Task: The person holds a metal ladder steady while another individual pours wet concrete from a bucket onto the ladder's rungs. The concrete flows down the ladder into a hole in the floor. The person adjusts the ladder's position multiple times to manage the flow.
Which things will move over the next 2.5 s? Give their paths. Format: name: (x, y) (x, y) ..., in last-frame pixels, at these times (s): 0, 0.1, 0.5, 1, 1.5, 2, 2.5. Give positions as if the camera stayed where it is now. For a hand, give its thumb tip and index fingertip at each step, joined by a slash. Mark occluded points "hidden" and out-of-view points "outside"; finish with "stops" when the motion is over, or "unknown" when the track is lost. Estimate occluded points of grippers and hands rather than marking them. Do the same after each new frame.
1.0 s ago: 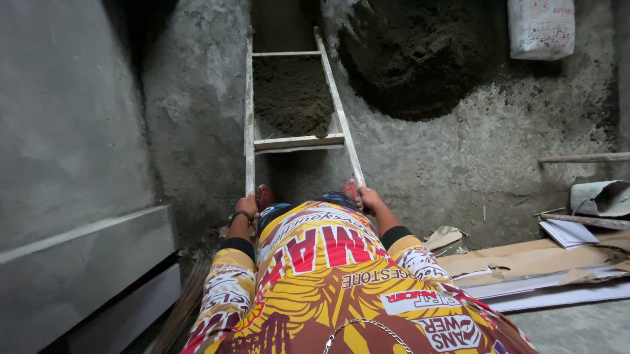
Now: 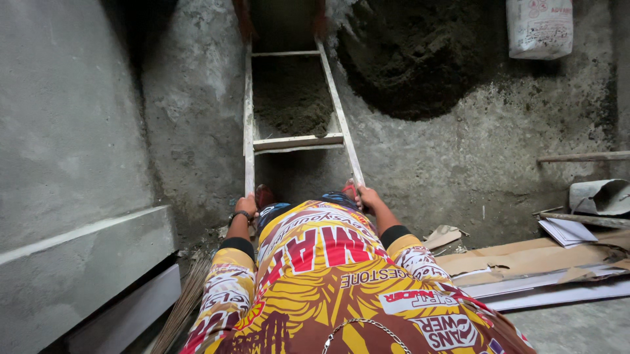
wooden ladder-like sand sieve frame: (295, 103) (293, 99) (293, 27) (300, 29) outside (303, 33) (304, 24)
left hand: (253, 191)/(251, 203) (252, 188)/(250, 198) (249, 135)/(242, 127) (246, 152)/(250, 161) (235, 108)/(244, 120) (248, 171)/(259, 181) (237, 93)/(244, 109)
right hand: (357, 185)/(355, 191) (357, 183)/(355, 189) (370, 110)/(366, 122) (377, 144)/(371, 165) (379, 100)/(368, 121) (375, 163)/(369, 179) (389, 88)/(383, 110)

